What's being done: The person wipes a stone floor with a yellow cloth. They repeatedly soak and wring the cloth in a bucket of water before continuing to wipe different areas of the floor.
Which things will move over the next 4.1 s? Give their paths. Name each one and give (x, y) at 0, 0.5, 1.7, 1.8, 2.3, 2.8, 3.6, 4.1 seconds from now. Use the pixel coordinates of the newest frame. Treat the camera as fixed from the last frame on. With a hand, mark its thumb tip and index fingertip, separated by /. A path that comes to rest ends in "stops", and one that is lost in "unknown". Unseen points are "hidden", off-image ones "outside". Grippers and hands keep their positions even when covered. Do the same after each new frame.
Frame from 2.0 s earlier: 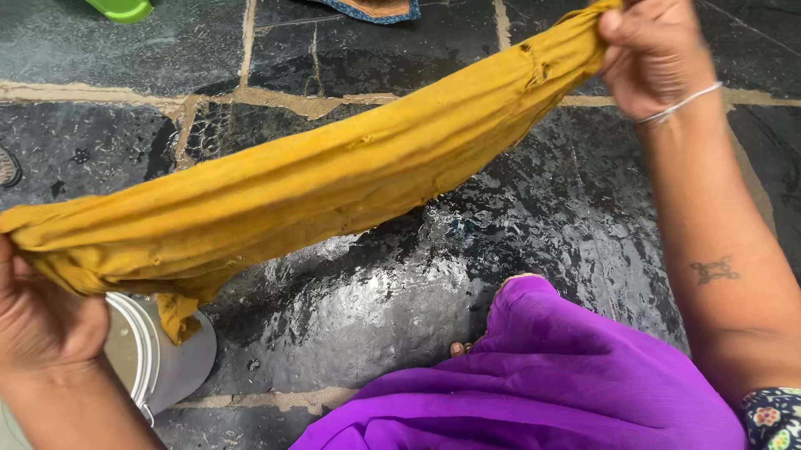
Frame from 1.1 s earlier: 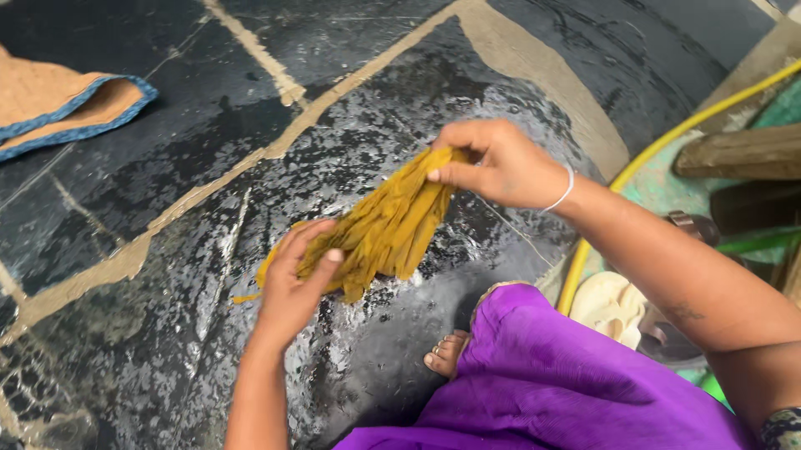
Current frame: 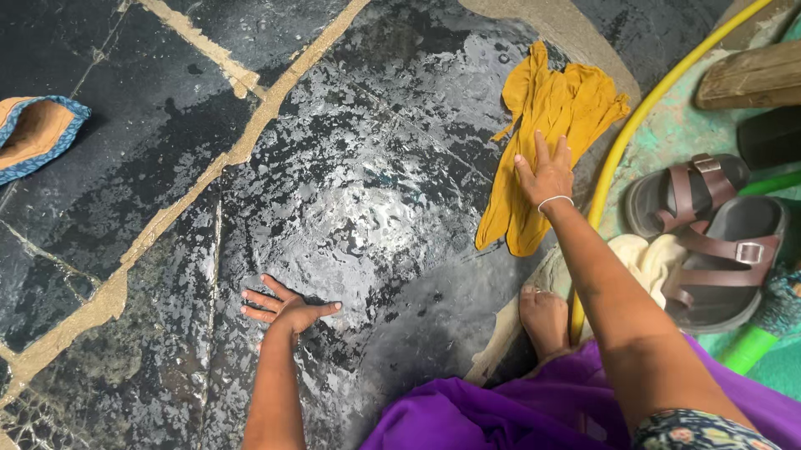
yellow cloth: (551, 131) (557, 96) (281, 216) (337, 161) (449, 58) (285, 103) (289, 99) (277, 171)
left hand: (340, 306)/(259, 284) (347, 323)/(271, 301) (352, 308)/(277, 279) (352, 309)/(272, 280) (356, 311)/(276, 286) (360, 308)/(277, 283) (366, 301)/(285, 279) (363, 300)/(284, 277)
right hand: (516, 160)/(537, 134) (534, 95)/(559, 77) (324, 195)/(307, 199) (393, 132)/(371, 134) (422, 66)/(437, 39) (279, 141)/(263, 114) (275, 127)/(268, 97) (283, 203)/(265, 186)

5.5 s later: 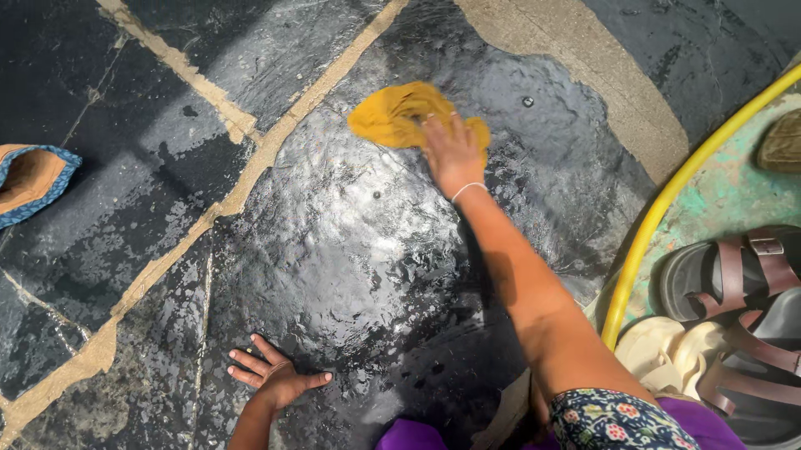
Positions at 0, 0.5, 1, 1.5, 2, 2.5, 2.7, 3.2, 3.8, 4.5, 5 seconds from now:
yellow cloth: (413, 119) (591, 187) (323, 297) (509, 218) (517, 174) (252, 290) (306, 295) (579, 205) (273, 283) (582, 173) (318, 337)
left hand: (332, 376)/(250, 341) (326, 370)/(242, 339) (325, 359)/(252, 323) (315, 366)/(225, 327) (324, 375)/(234, 334) (329, 374)/(240, 336) (329, 375)/(241, 334) (321, 373)/(229, 335) (322, 376)/(232, 339) (314, 373)/(223, 339) (307, 370)/(236, 347)
right hand: (431, 154)/(427, 127) (552, 214)/(568, 199) (311, 338)/(306, 325) (555, 231)/(564, 218) (500, 168)/(525, 150) (271, 308)/(253, 277) (332, 298)/(308, 271) (568, 229)/(592, 203) (300, 308)/(272, 285) (563, 218)/(588, 194) (329, 410)/(315, 373)

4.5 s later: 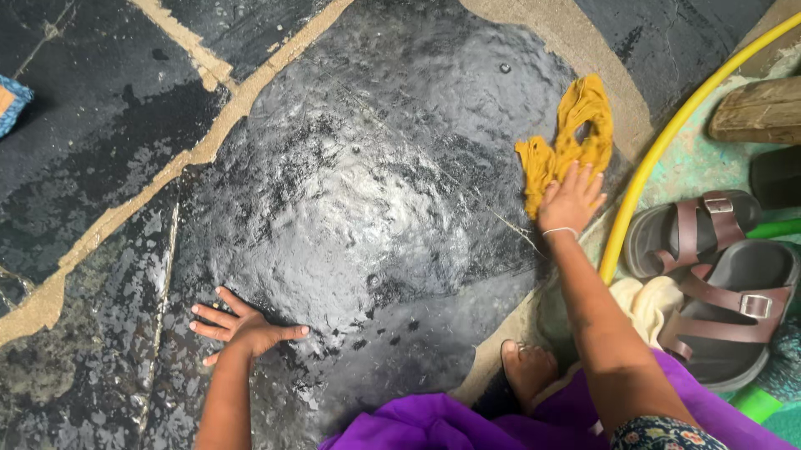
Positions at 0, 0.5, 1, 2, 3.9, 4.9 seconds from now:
yellow cloth: (573, 140) (318, 290) (469, 102) (388, 31) (247, 85) outside
left hand: (310, 329)/(216, 295) (304, 326)/(231, 302) (322, 342)/(239, 311) (352, 330)/(267, 296) (272, 424)/outside (274, 422)/outside
right hand: (553, 183)/(577, 161) (328, 361)/(314, 324) (489, 110)/(503, 82) (399, 17)/(422, 8) (190, 71)/(197, 34) outside

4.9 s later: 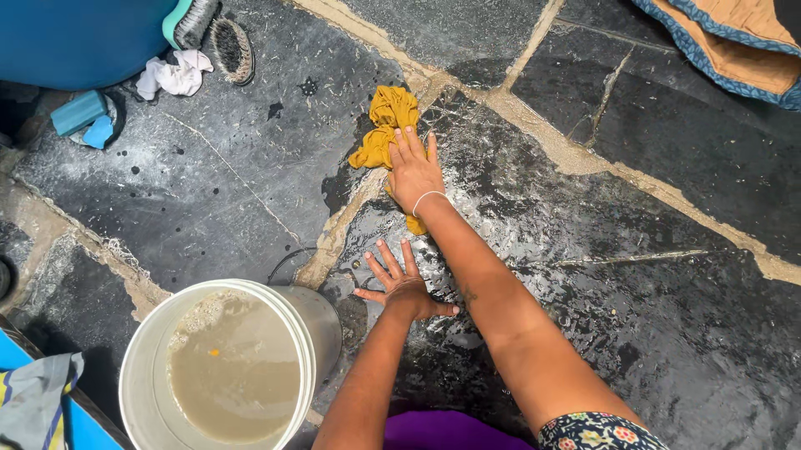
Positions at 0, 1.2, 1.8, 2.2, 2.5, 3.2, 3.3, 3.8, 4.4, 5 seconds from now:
yellow cloth: (390, 135) (608, 183) (437, 187) (705, 316) outside (406, 292) (397, 293) (642, 272) (303, 204) (716, 382)
left hand: (460, 313)/(399, 239) (461, 319)/(403, 242) (455, 321)/(405, 237) (444, 303)/(395, 219) (441, 277)/(396, 206) (335, 283)/(319, 237) (288, 273)/(256, 219) (236, 279)/(182, 220) (238, 286)/(185, 229) (261, 286)/(215, 218)
right hand: (394, 173)/(395, 141) (558, 183)/(610, 167) (459, 235)/(449, 207) (720, 403)/(748, 385) outside (387, 337)/(389, 325) (422, 314)/(414, 313) (632, 258)/(678, 261) (299, 240)/(290, 205) (681, 385)/(729, 388)

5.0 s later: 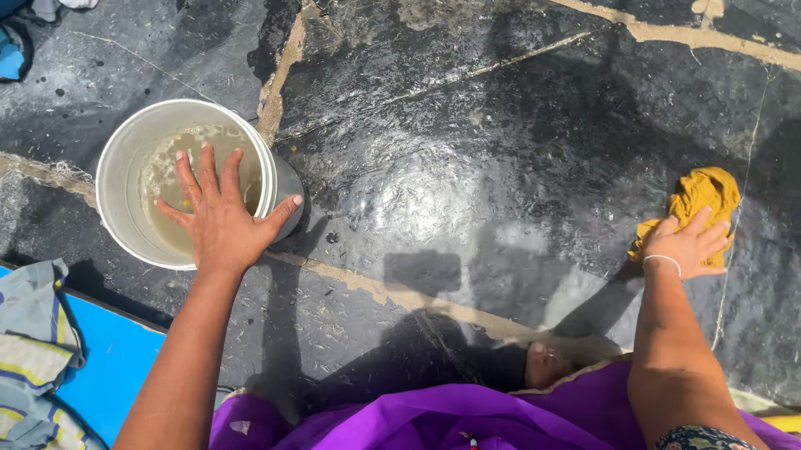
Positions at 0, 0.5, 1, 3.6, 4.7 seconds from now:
yellow cloth: (695, 210) (581, 195) (340, 203) (457, 246) (444, 254)
left hand: (301, 207)/(239, 158) (326, 220)/(272, 158) (321, 224)/(267, 164) (217, 207)/(212, 162) (297, 306)/(286, 227)
right hand: (668, 221)/(706, 212) (543, 203)/(577, 191) (345, 243)/(346, 212) (420, 282)/(423, 249) (389, 286)/(415, 255)

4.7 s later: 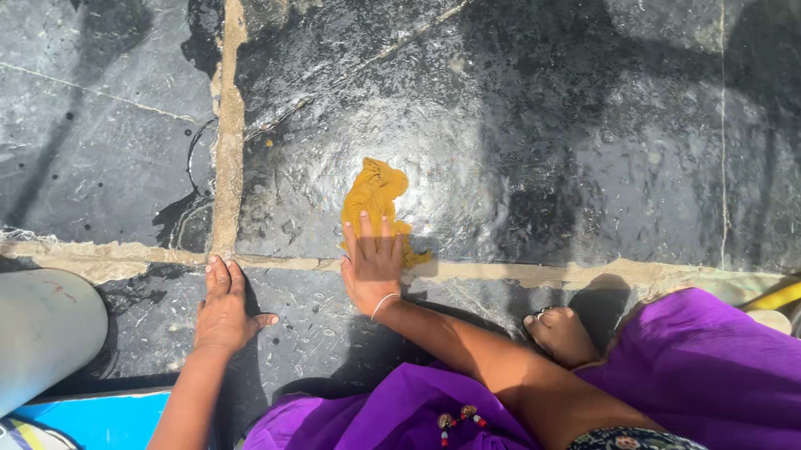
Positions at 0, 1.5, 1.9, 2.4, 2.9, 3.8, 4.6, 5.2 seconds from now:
yellow cloth: (376, 206) (208, 305) outside outside outside (209, 110) (105, 85) (118, 148)
white plastic bucket: (44, 335) outside outside outside (183, 419) outside outside outside
left hand: (277, 322)/(228, 260) (116, 439)/outside outside outside (290, 423)/(217, 449) (180, 318)/(171, 345) (153, 244)/(81, 290) (169, 250)/(109, 293)
right hand: (343, 261)/(349, 222) (212, 312)/(189, 302) outside outside outside (239, 125)/(205, 114) (107, 130)/(65, 98) (17, 171)/outside

